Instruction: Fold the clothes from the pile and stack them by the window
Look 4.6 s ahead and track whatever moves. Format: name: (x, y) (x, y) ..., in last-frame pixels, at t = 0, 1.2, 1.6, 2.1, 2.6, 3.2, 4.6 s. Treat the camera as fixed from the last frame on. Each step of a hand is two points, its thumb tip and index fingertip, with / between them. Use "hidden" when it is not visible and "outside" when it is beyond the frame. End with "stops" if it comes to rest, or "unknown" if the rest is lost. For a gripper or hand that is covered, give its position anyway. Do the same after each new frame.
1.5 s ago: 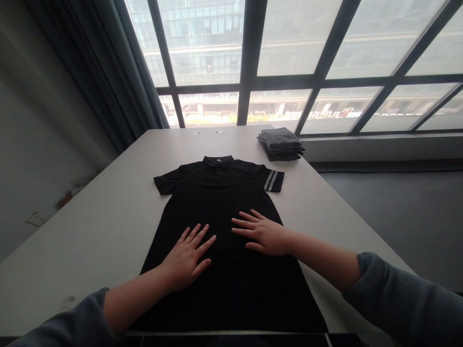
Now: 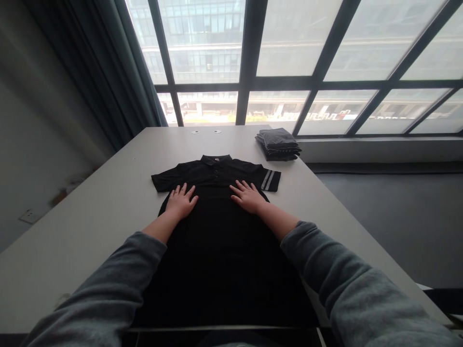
left hand: (198, 197)/(194, 186) (163, 288)/(172, 260) (146, 228)/(150, 215) (157, 185)/(157, 180) (162, 185)/(158, 183) stops
right hand: (231, 197)/(230, 187) (261, 282)/(250, 252) (283, 217)/(279, 204) (269, 183)/(270, 178) (271, 183)/(271, 177) (245, 192)/(238, 183) (243, 191)/(239, 182)

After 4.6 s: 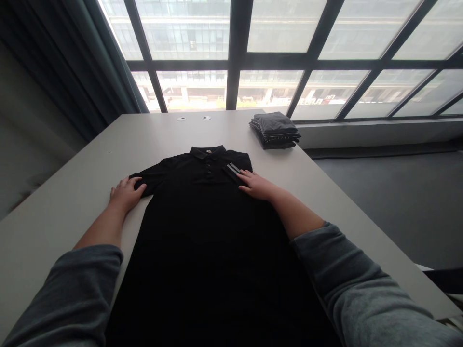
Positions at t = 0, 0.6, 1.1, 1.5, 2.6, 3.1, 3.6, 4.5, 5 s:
left hand: (145, 184)/(141, 179) (146, 185)/(142, 176) (151, 174)/(144, 172) (175, 169)/(175, 166) (185, 166)/(176, 159) (185, 165)/(173, 156) (142, 198)/(145, 188) (124, 267)/(129, 247) (125, 315)/(117, 318)
right hand: (239, 185)/(234, 175) (243, 180)/(244, 169) (247, 171)/(243, 166) (246, 171)/(242, 167) (244, 173)/(241, 169) (242, 181)/(239, 173) (249, 179)/(248, 168) (201, 185)/(203, 183) (157, 188)/(159, 178)

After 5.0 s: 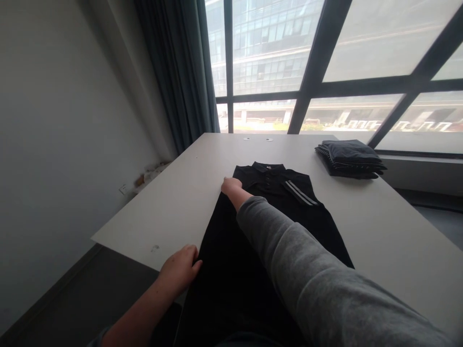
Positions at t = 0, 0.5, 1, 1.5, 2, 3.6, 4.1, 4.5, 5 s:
black polo shirt: (262, 241) (262, 241) (275, 244) (278, 246) (278, 237) (282, 236) (285, 235) (274, 231) (267, 233)
left hand: (199, 262)/(195, 261) (199, 264)/(195, 264) (231, 276)/(236, 271) (269, 287)/(260, 282) (257, 268)/(260, 242) (360, 323)/(384, 331) (367, 331)/(365, 332) (290, 297)/(287, 304) (266, 307)/(264, 305)
right hand: (225, 187)/(226, 180) (221, 187)/(226, 184) (250, 182)/(248, 182) (260, 190)/(257, 189) (246, 179)/(247, 173) (308, 182)/(301, 178) (303, 173)/(296, 170) unknown

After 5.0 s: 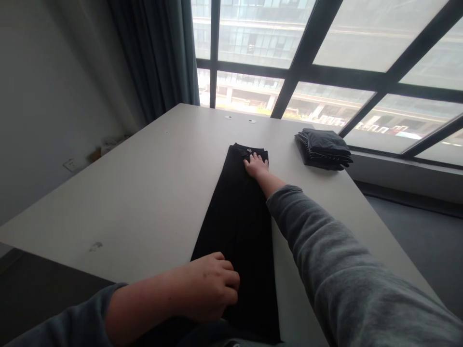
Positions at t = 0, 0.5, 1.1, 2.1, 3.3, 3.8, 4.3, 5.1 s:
black polo shirt: (239, 222) (239, 219) (240, 217) (240, 221) (250, 217) (246, 207) (248, 212) (248, 212)
left hand: (229, 305)/(226, 304) (229, 314)/(236, 300) (206, 272)/(224, 255) (183, 278)/(205, 275) (216, 226)/(219, 222) (218, 215)/(222, 206) (231, 258)/(247, 254) (209, 230)/(218, 211)
right hand: (245, 159)/(251, 154) (245, 158)/(250, 152) (264, 302)/(245, 279) (271, 303)/(256, 292) (285, 241)/(282, 246) (276, 231)/(269, 216) (262, 268)/(250, 250) (263, 262)/(259, 233)

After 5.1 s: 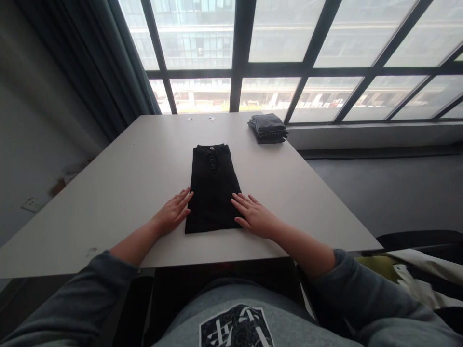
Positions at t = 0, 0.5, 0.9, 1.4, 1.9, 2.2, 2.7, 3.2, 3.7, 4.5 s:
black polo shirt: (215, 189) (215, 189) (215, 189) (217, 194) (217, 190) (216, 188) (217, 201) stops
left hand: (190, 212)/(195, 196) (177, 182)/(182, 179) (191, 158)/(190, 155) (199, 153)/(195, 151) (199, 147)/(196, 141) (199, 149)/(198, 143) (191, 170)/(198, 170) (213, 171)/(215, 162) (199, 164)/(196, 159) (201, 169)/(192, 153)
right hand: (235, 220)/(229, 202) (240, 186)/(235, 177) (230, 157)/(229, 151) (224, 151)/(224, 143) (224, 146)/(224, 138) (227, 147)/(223, 138) (235, 168)/(223, 169) (219, 167)/(219, 157) (224, 165)/(228, 156) (226, 169)/(230, 159)

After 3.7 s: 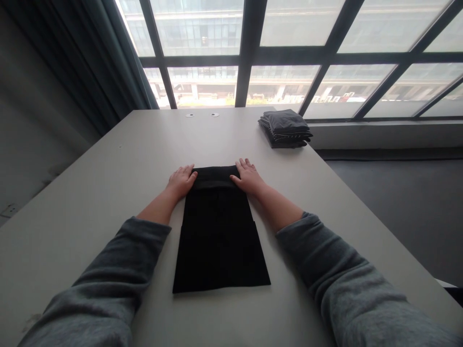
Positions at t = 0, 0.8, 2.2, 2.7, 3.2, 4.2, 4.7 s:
black polo shirt: (219, 228) (219, 225) (219, 250) (220, 251) (217, 242) (218, 241) (219, 245)
left hand: (198, 174)/(195, 166) (199, 181)/(189, 159) (170, 262)/(187, 272) (177, 276)/(198, 278) (214, 256)/(216, 232) (192, 251)/(184, 226) (191, 254)/(191, 233)
right hand: (229, 176)/(234, 163) (232, 181)/(237, 167) (258, 245)/(244, 254) (265, 251)/(242, 256) (231, 247)/(235, 219) (243, 244)/(247, 222) (242, 253)/(232, 223)

